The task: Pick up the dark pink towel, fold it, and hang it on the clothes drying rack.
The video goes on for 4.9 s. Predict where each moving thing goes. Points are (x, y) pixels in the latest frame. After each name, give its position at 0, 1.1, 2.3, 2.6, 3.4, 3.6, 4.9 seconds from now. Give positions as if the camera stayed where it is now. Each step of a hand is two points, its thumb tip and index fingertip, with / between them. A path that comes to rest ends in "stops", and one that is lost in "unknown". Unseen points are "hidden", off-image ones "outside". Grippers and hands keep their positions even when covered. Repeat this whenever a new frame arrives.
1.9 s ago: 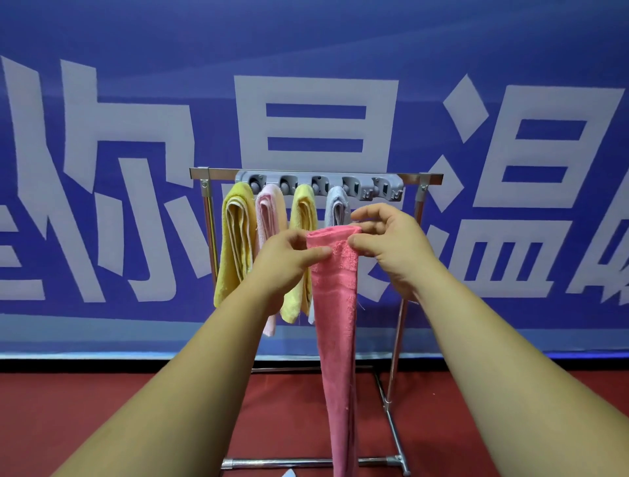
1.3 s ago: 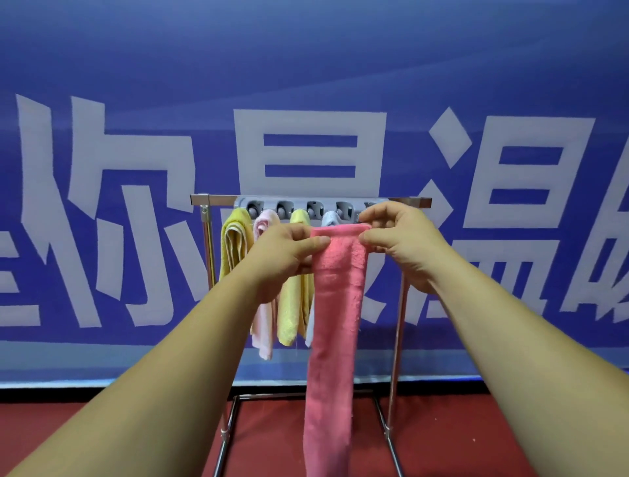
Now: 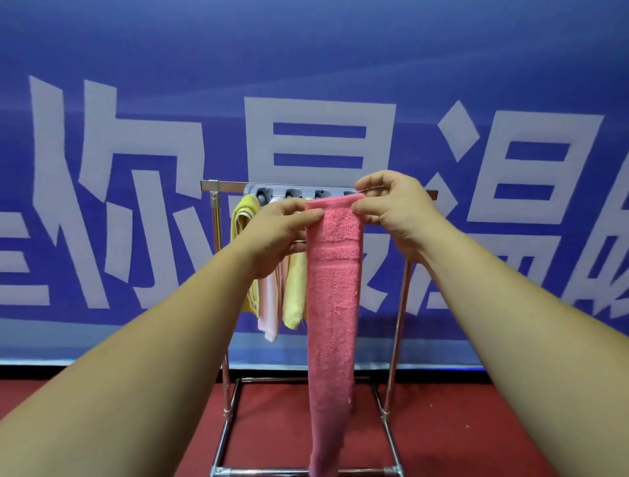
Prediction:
dark pink towel: (332, 329) (377, 330) outside outside outside outside outside
left hand: (322, 214)/(323, 212) (368, 359)/(363, 346) outside outside outside outside/(319, 476) (351, 438)/(352, 438)
right hand: (354, 212)/(356, 192) (400, 207)/(406, 187) (368, 473)/outside (361, 471)/(358, 469) outside outside (386, 460)/(387, 450)

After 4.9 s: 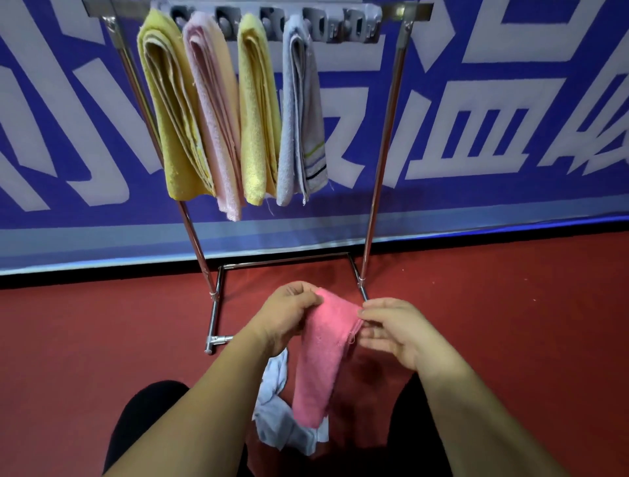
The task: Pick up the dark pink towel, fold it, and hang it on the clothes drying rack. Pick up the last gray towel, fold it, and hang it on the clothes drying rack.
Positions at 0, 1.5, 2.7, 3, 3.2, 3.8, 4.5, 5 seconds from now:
dark pink towel: (323, 350) (351, 90) (337, 118) (333, 105) (332, 119) stops
left hand: (323, 302)/(323, 301) (338, 11)/(346, 16) (327, 17)/(328, 38) (338, 5)/(321, 5) outside outside (238, 276)/(213, 251) (273, 356)/(259, 345)
right hand: (358, 315)/(359, 307) (365, 15)/(363, 6) (354, 30)/(341, 44) (356, 14)/(348, 18) outside outside (269, 273)/(290, 245) (291, 357)/(303, 340)

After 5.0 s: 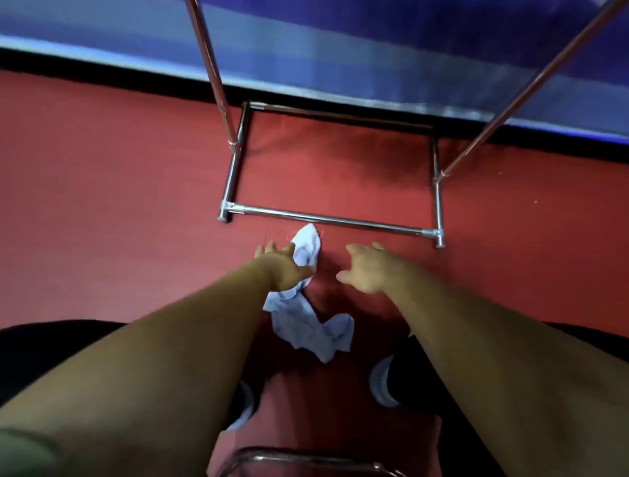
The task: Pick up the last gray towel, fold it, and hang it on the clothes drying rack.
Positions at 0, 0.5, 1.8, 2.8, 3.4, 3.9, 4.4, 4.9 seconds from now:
left hand: (311, 265)/(291, 239) (294, 318)/(293, 298) unknown
right hand: (335, 272)/(353, 248) (333, 306)/(341, 288) outside unknown

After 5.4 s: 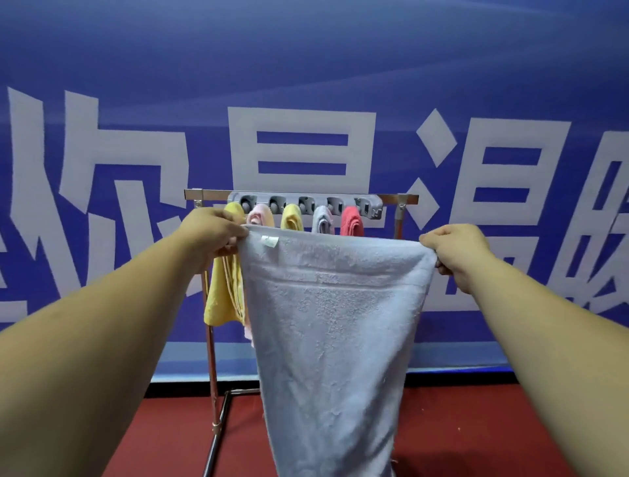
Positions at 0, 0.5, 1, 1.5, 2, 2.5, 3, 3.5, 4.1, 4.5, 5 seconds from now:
plain light gray towel: (332, 344) (318, 347) (314, 351) (325, 334) (323, 329) (334, 330) (345, 341) (314, 347) (321, 359) (322, 350) (325, 371)
left hand: (246, 234)/(244, 230) (298, 231)/(295, 228) (312, 235)/(311, 226) (316, 215)/(320, 204) (314, 204)/(323, 192) (308, 244)/(293, 235) (287, 237)/(280, 228) (279, 235)/(274, 221) (272, 254)/(270, 236) (272, 243)/(271, 229) (285, 282)/(278, 274)
right hand: (424, 241)/(419, 244) (348, 235)/(347, 228) (335, 234)/(335, 217) (321, 216)/(325, 214) (328, 194)/(324, 198) (367, 182)/(359, 175) (384, 213)/(378, 207) (377, 239)/(372, 226) (366, 244)/(365, 241) (370, 231)/(367, 227) (364, 274)/(360, 265)

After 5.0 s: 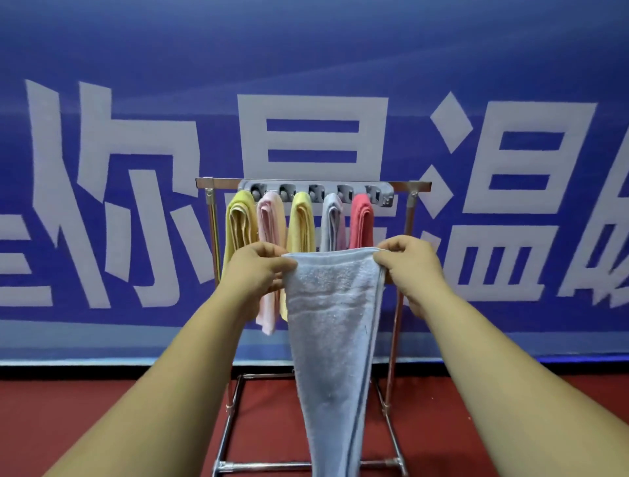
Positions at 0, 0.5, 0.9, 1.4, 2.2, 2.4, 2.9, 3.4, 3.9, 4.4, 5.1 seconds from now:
plain light gray towel: (334, 354) (329, 382) (321, 387) (328, 394) (326, 399) (324, 397) (331, 384) (339, 356) (339, 334) (350, 342) (355, 354)
left hand: (295, 267)/(288, 259) (307, 309)/(301, 306) (315, 302)/(308, 304) (319, 310)/(315, 308) (332, 307)/(332, 305) (327, 308)/(334, 307) (328, 310)/(316, 294) (329, 269)/(326, 264) (331, 243)/(327, 241) (337, 269)/(340, 265) (343, 329)/(338, 324)
right hand: (374, 259)/(370, 250) (353, 298)/(348, 294) (345, 303)/(340, 298) (338, 309)/(340, 307) (336, 307)/(333, 303) (331, 313)/(330, 305) (343, 303)/(340, 287) (360, 264)/(358, 250) (362, 239)/(361, 223) (366, 225)/(368, 217) (384, 242)/(388, 237)

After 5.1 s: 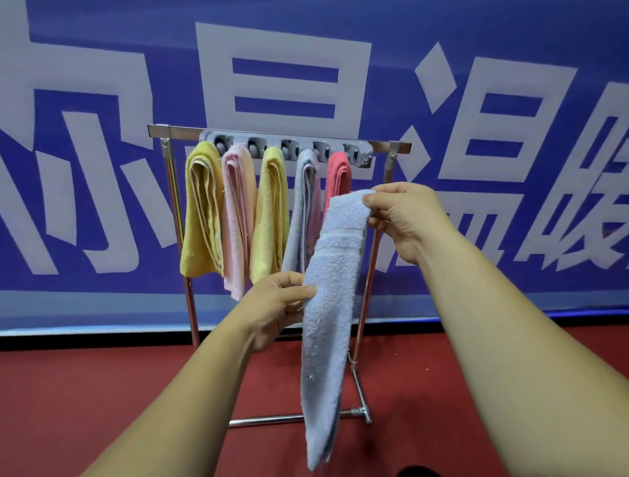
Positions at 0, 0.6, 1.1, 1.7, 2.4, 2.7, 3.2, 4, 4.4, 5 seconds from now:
plain light gray towel: (329, 320) (305, 436) (292, 452) (293, 427) (305, 428) (312, 390) (295, 393) (307, 386) (299, 406) (315, 381)
left hand: (317, 295)/(312, 290) (298, 385)/(292, 379) (282, 393)/(278, 375) (281, 389)/(282, 361) (293, 376)/(283, 359) (305, 371)/(298, 365) (297, 353)/(294, 354) (297, 349)/(304, 350) (301, 343)/(309, 345) (302, 339)/(296, 336)
right hand: (364, 203)/(368, 197) (332, 385)/(329, 388) (327, 384)/(318, 387) (327, 376)/(311, 372) (315, 375)/(318, 352) (322, 341)/(330, 320) (322, 324)/(328, 305) (321, 333)/(328, 316) (313, 348)/(326, 324) (324, 335)/(332, 313)

